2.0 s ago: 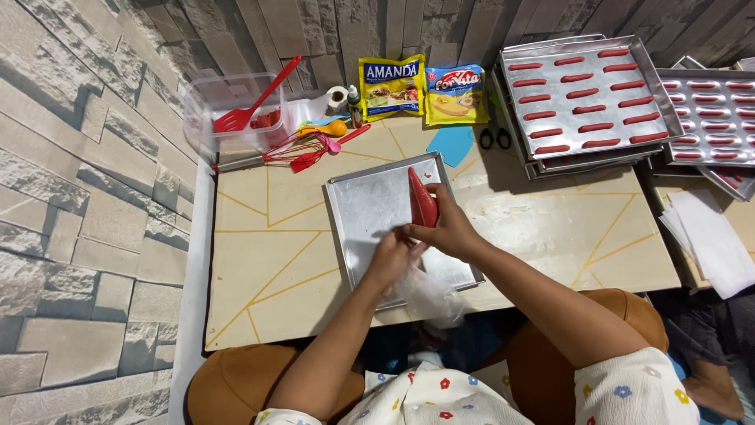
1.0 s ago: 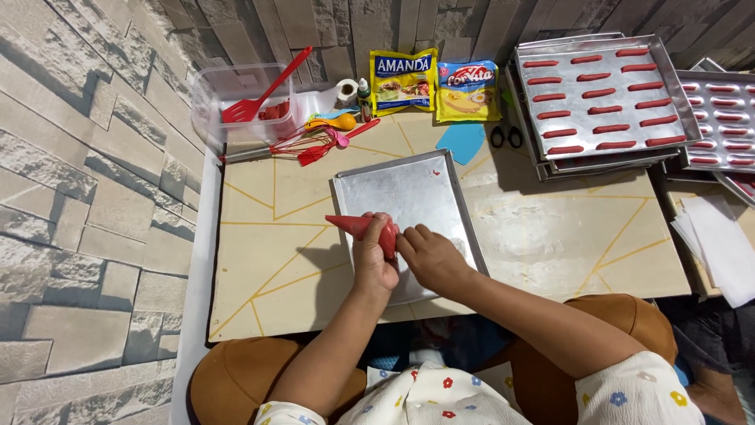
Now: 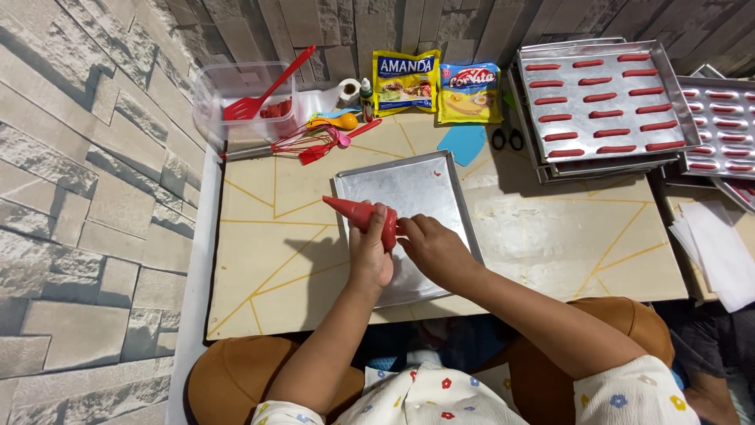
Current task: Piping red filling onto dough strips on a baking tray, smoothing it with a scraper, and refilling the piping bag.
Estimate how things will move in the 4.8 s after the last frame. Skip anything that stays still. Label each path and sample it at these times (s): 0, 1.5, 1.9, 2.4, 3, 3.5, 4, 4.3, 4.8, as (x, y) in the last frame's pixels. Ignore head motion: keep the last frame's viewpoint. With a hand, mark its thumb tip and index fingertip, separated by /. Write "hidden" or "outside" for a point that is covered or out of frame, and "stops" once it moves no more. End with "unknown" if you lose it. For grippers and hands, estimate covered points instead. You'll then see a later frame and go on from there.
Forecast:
piping bag with red filling: (366, 217) (373, 213) (374, 214) (380, 210) (349, 233) (341, 226) (337, 227) (332, 223) (344, 234)
blue plastic scraper: (462, 143) (462, 143) (462, 143) (462, 143) (462, 143) (462, 143) (462, 143) (465, 130) (468, 174)
left hand: (385, 206)/(368, 203) (379, 205)/(369, 199) (400, 217)/(379, 204) (382, 209)/(381, 193) (373, 234)/(354, 221) (362, 226)/(349, 213) (356, 226)/(343, 215) (351, 223)/(339, 210) (359, 235)/(351, 222)
right hand: (403, 237)/(401, 225) (405, 230)/(404, 224) (398, 247)/(408, 255) (405, 236)/(406, 252) (431, 225)/(426, 222) (465, 140)/(436, 128) (463, 162)/(457, 133) (483, 127)/(485, 121) (475, 188)/(489, 162)

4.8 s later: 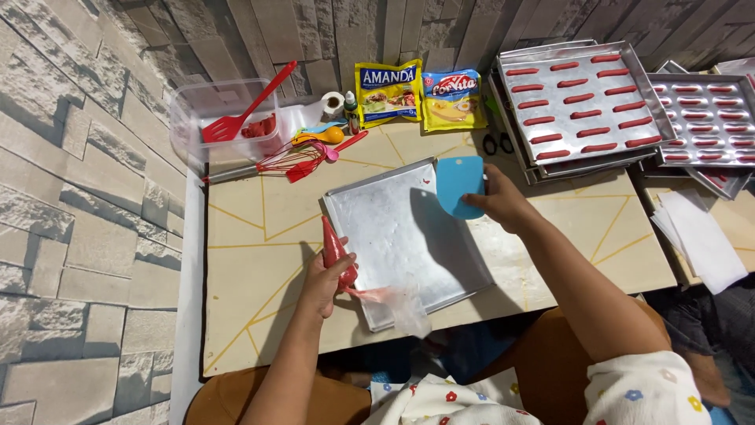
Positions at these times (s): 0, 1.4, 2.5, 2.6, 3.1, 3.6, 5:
piping bag with red filling: (337, 256) (355, 268) (345, 261) (344, 257) (344, 259) (316, 248) (293, 252)
blue plastic scraper: (460, 187) (433, 189) (454, 174) (459, 174) (449, 180) (386, 173) (305, 127)
left hand: (353, 256)/(343, 243) (375, 273)/(364, 256) (365, 263)/(353, 249) (365, 261)/(353, 250) (365, 261)/(353, 252) (336, 242)/(325, 231) (293, 233)/(293, 230)
right hand: (466, 198)/(476, 170) (447, 199)/(446, 171) (469, 184)/(467, 156) (473, 185)/(472, 155) (461, 188)/(462, 161) (401, 178)/(408, 164) (352, 134)/(345, 120)

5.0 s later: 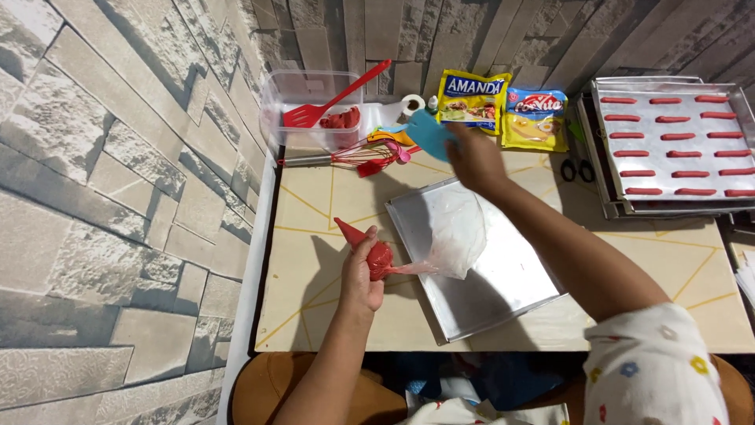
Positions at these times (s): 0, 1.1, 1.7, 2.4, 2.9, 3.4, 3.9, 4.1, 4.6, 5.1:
piping bag with red filling: (368, 250) (417, 251) (435, 250) (428, 260) (429, 257) (431, 261) (444, 271) (445, 273) (439, 272) (442, 288)
blue plastic scraper: (431, 135) (548, 185) stops
left hand: (373, 233)/(370, 229) (431, 248)/(422, 237) (443, 246)/(427, 231) (465, 270)/(429, 247) (440, 250)/(429, 241) (431, 251)/(423, 247) (450, 268)/(445, 256) (447, 266)/(450, 256) (453, 258)/(432, 254) (466, 288)/(446, 280)
right hand: (448, 147)/(444, 132) (561, 210)/(582, 182) (467, 270)/(469, 258) (457, 290)/(461, 297) (461, 278)/(462, 294) (468, 272)/(440, 274) (457, 300)/(464, 305) (459, 308)/(458, 312) (448, 308)/(463, 312) (457, 308)/(450, 317)

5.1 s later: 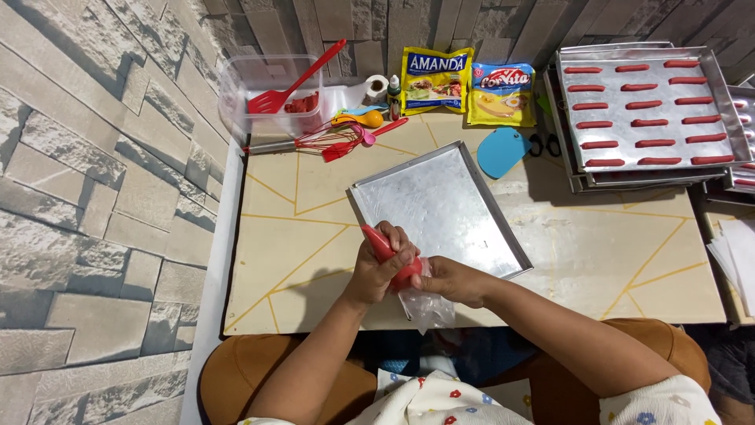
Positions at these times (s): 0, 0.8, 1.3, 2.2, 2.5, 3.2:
piping bag with red filling: (393, 259) (399, 257) (410, 246) (427, 224) (407, 231) (401, 233)
empty metal baking tray: (439, 228) (439, 228) (439, 228) (456, 223) stops
left hand: (412, 256)/(393, 249) (412, 243)/(398, 240) (409, 239)/(408, 221) (410, 267)/(405, 262) (366, 233)/(367, 204) (375, 237)/(376, 206)
right hand: (410, 278)/(406, 288) (397, 298)/(418, 211) (409, 275)/(412, 232) (423, 237)/(430, 213) (405, 247)/(409, 218) (400, 244)/(401, 221)

